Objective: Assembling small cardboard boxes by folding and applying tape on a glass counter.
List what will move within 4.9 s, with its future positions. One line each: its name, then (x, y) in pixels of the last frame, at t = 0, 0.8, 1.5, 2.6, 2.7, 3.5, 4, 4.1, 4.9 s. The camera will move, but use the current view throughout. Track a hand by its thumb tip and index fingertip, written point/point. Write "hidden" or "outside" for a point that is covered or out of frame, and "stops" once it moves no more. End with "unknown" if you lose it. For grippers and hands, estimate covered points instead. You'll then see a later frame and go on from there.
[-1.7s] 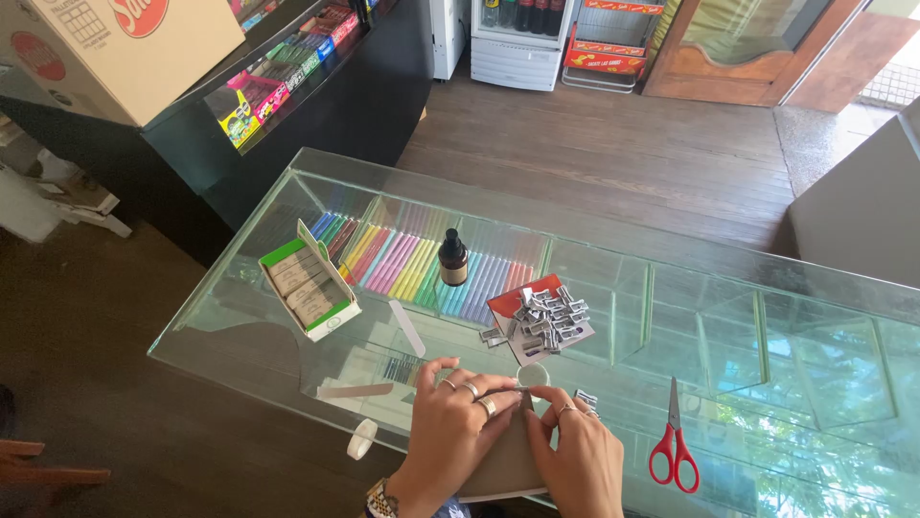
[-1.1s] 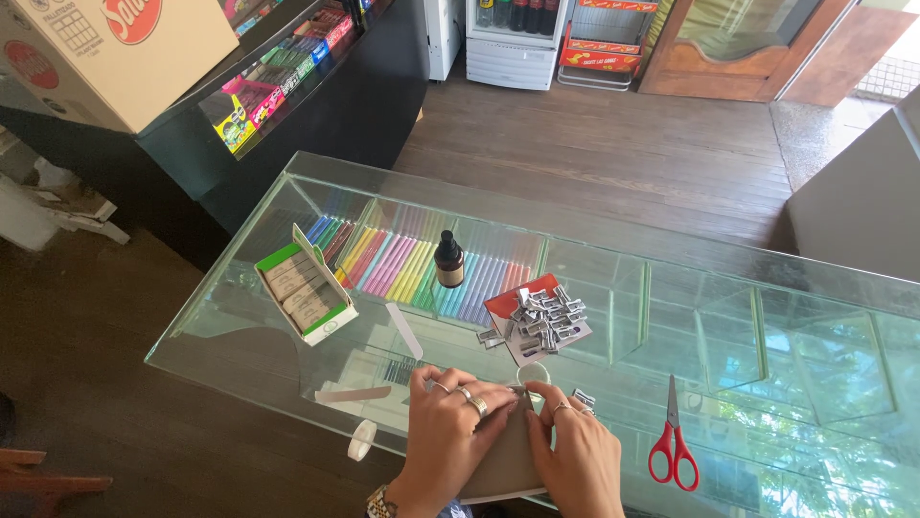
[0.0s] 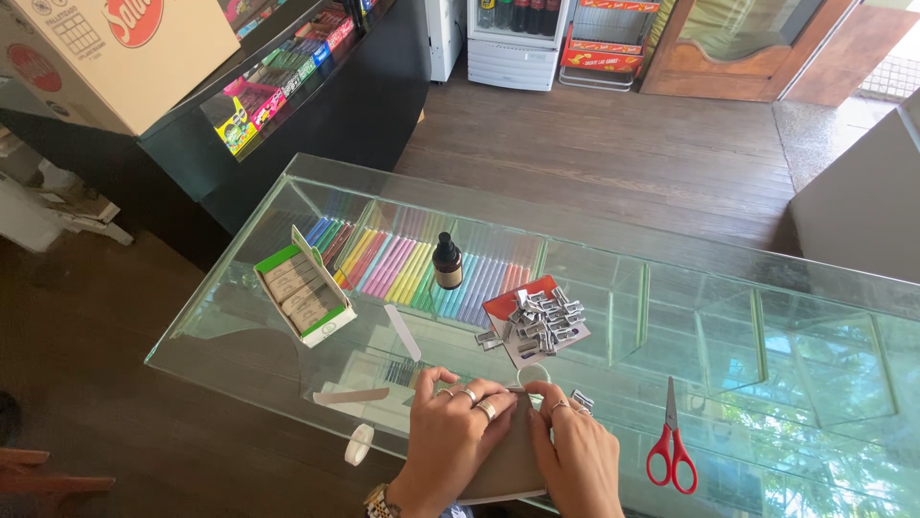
small piece of clear tape: hidden hidden hidden (524, 395) (522, 397) (528, 428) (532, 429) (536, 426) (547, 413)
left hand: (513, 399)/(513, 396) (514, 406)/(519, 400) (517, 408)/(516, 407) (514, 408)/(511, 410) (513, 410)/(511, 413) (513, 436)/(520, 436) (516, 437)/(521, 437) (520, 434)/(527, 433) (538, 425)/(518, 395)
right hand: (539, 412)/(535, 412) (537, 413)/(530, 397) (535, 410)/(531, 406) (537, 410)/(532, 401) (535, 413)/(541, 421) (545, 441)/(527, 433) (548, 436)/(537, 434) (550, 434)/(541, 430) (562, 427)/(558, 415)

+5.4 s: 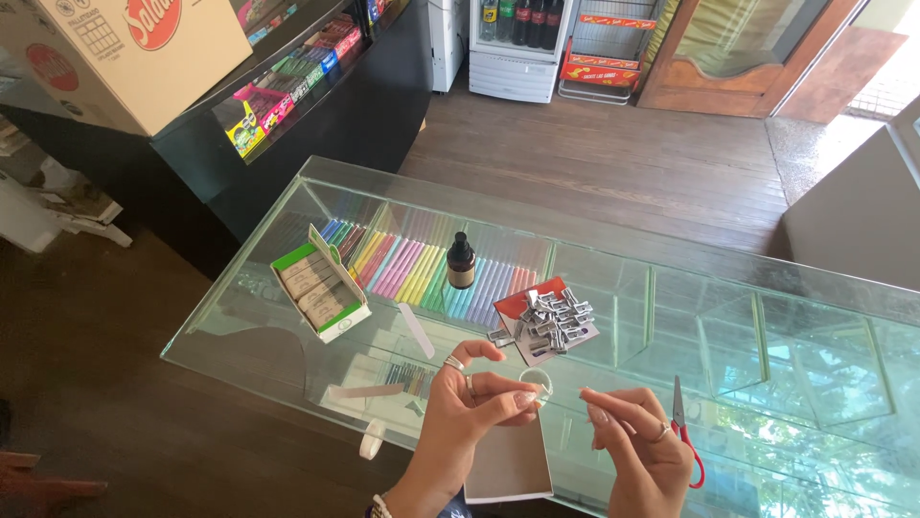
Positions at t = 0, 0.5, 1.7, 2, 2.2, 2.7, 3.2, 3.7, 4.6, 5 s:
small piece of clear tape: (543, 394) (548, 401) (565, 397) (564, 398) (560, 397) (527, 397) (532, 396) stops
left hand: (527, 394)/(503, 363) (530, 399)/(515, 368) (545, 433)/(504, 354) (564, 408)/(557, 400) (555, 398)/(549, 400) (524, 399)/(517, 404) (527, 396)/(520, 401) (531, 397)/(524, 401) (539, 402)/(530, 403) (543, 415)/(529, 404)
right hand: (594, 412)/(587, 394) (575, 414)/(560, 395) (575, 408)/(571, 403) (574, 408)/(566, 402) (569, 407)/(562, 400) (530, 434)/(547, 404) (536, 433)/(545, 399) (535, 433)/(544, 403) (533, 433)/(544, 408) (537, 440)/(545, 406)

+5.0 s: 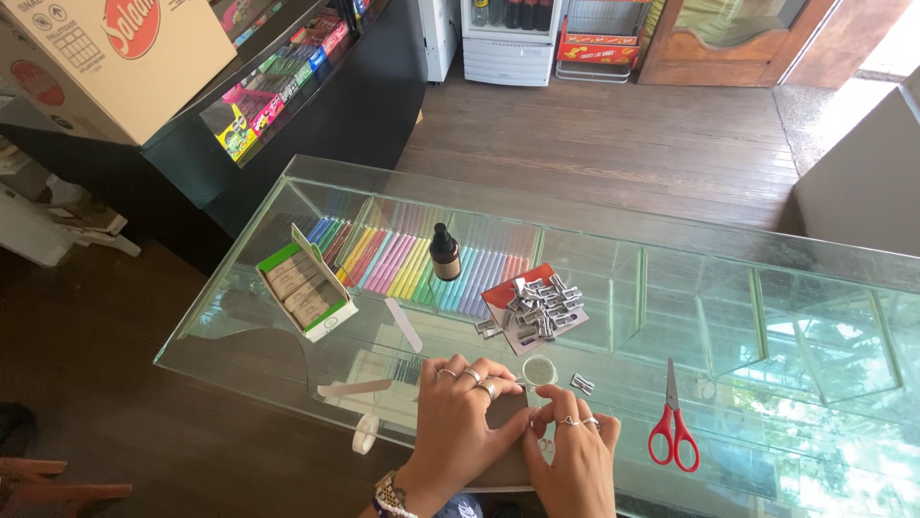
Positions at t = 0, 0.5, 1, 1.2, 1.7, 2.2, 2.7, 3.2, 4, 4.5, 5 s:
left hand: (530, 405)/(516, 395) (520, 393)/(518, 391) (521, 386)/(515, 389) (523, 386)/(514, 391) (519, 388)/(512, 393) (520, 386)/(514, 390) (520, 385)/(515, 391) (518, 385)/(515, 387) (508, 400)/(518, 392) (495, 399)/(494, 386) (498, 385)/(494, 381)
right hand: (530, 430)/(537, 396) (527, 426)/(538, 397) (524, 425)/(536, 400) (523, 425)/(536, 400) (523, 427)/(536, 401) (523, 425)/(536, 401) (524, 425)/(533, 402) (529, 396)/(519, 386) (534, 392)/(527, 391) (534, 392)/(529, 388) (529, 397)/(534, 395)

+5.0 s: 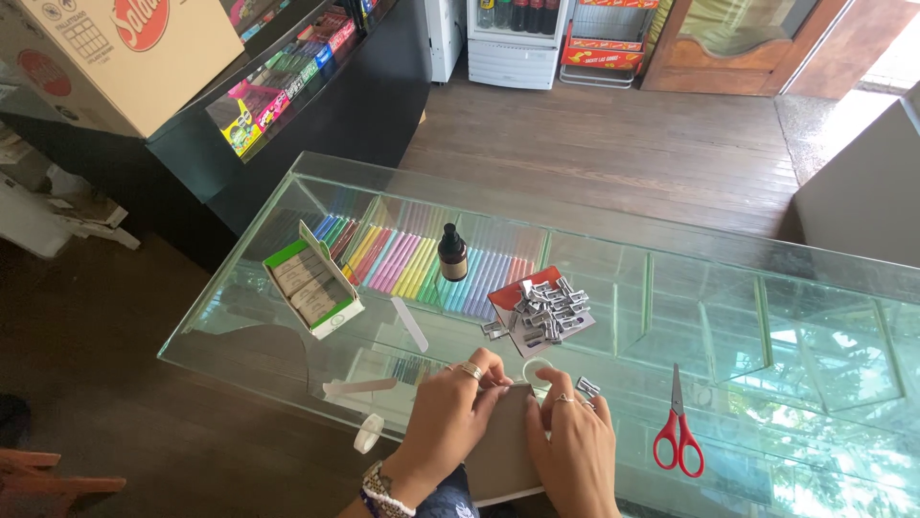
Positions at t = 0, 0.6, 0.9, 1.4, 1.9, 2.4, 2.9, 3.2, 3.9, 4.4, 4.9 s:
shallow grey cardboard box: (500, 446) (520, 452) (523, 451) (528, 448) (528, 443) (529, 440) (541, 437) (548, 393) (576, 414) (563, 417) (552, 418)
left hand: (504, 386)/(500, 381) (506, 398)/(522, 376) (524, 394)/(530, 360) (531, 380)/(514, 389) (539, 386)/(534, 351) (546, 379)/(546, 377) (547, 404)/(555, 362) (539, 403)/(550, 362) (565, 424)/(589, 399) (560, 404)/(574, 377) (548, 391)/(565, 368)
right hand: (534, 399)/(539, 397) (569, 429)/(568, 400) (569, 428)/(572, 394) (577, 428)/(582, 391) (573, 425)/(580, 390) (580, 425)/(585, 393) (590, 418)/(596, 386) (581, 436)/(597, 436) (598, 423)/(586, 408) (596, 407)/(592, 408) (589, 395)/(593, 393)

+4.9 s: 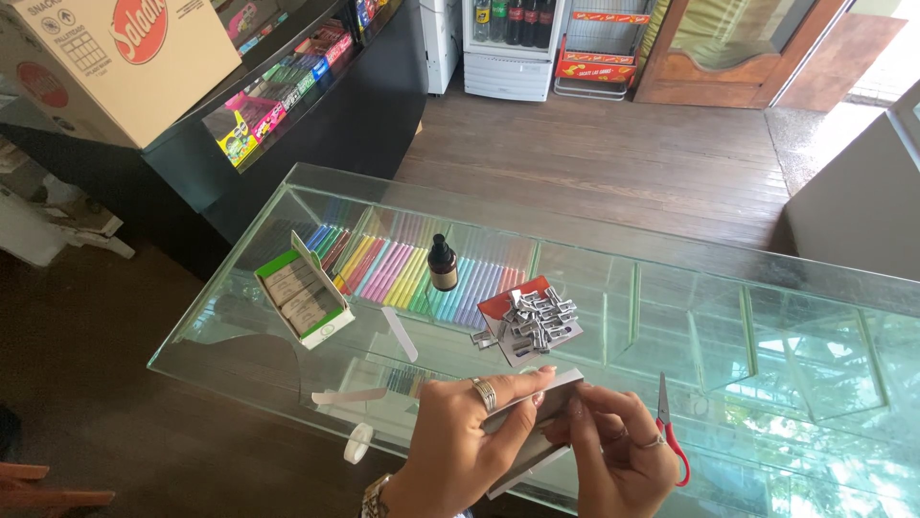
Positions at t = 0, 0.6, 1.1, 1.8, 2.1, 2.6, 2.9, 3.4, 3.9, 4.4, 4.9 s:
shallow grey cardboard box: (538, 426) (541, 413) (544, 419) (546, 408) (541, 405) (542, 402) (542, 404) (543, 413) (544, 420) (562, 367) (540, 385)
left hand: (533, 399)/(549, 376) (544, 418)/(557, 380) (542, 424)/(555, 386) (535, 420)/(554, 381) (534, 415)/(550, 375) (527, 418)/(547, 373) (529, 417)/(548, 376) (539, 428)/(553, 380) (553, 436)/(557, 388) (543, 455)/(510, 349) (541, 350)/(517, 315)
right hand: (575, 404)/(579, 401) (572, 397)/(578, 384) (581, 403)/(580, 389) (579, 397)/(578, 384) (577, 393)/(573, 383) (576, 392)/(574, 383) (578, 394)/(575, 386) (578, 396)/(580, 386) (583, 416)/(576, 381) (578, 420)/(580, 409) (514, 460)/(538, 440)

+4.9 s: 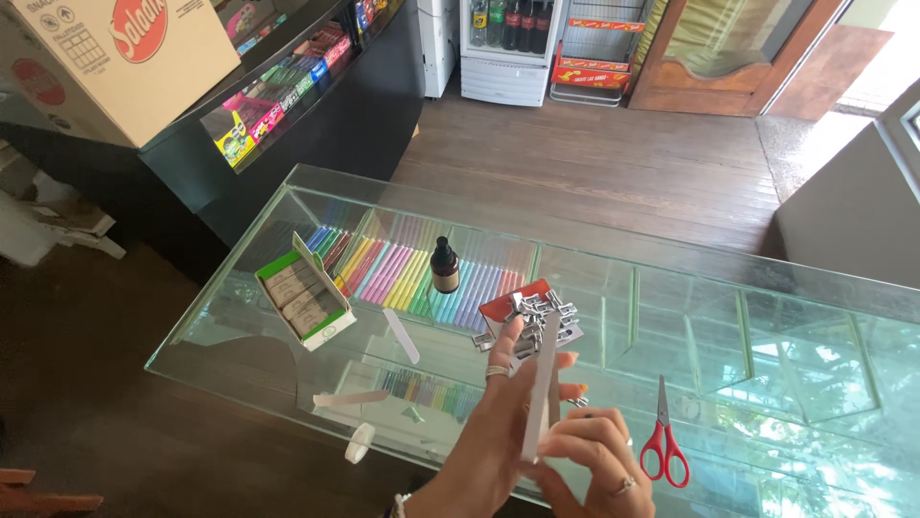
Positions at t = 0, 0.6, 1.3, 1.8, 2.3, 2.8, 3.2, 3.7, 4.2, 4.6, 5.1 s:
shallow grey cardboard box: (543, 388) (519, 379) (526, 362) (554, 384) (576, 393) (620, 383) (558, 426) (528, 457) (519, 464) (522, 472) (529, 472)
left hand: (545, 353)/(519, 318) (528, 362)/(507, 306) (550, 380)/(503, 297) (542, 453)/(506, 403) (499, 343)/(613, 397) (574, 443)/(590, 404) (519, 395)/(534, 355) (519, 397)/(535, 397) (502, 387)/(504, 406) (504, 397)/(506, 416) (527, 414)/(522, 417)
right hand: (519, 463)/(543, 443) (507, 460)/(531, 443) (534, 465)/(534, 441) (515, 482)/(565, 442) (542, 461)/(535, 466) (559, 436)/(596, 436) (684, 458)/(670, 463) (557, 438)/(544, 383) (562, 433)/(537, 401) (552, 424)/(537, 428) (560, 434)/(548, 428)

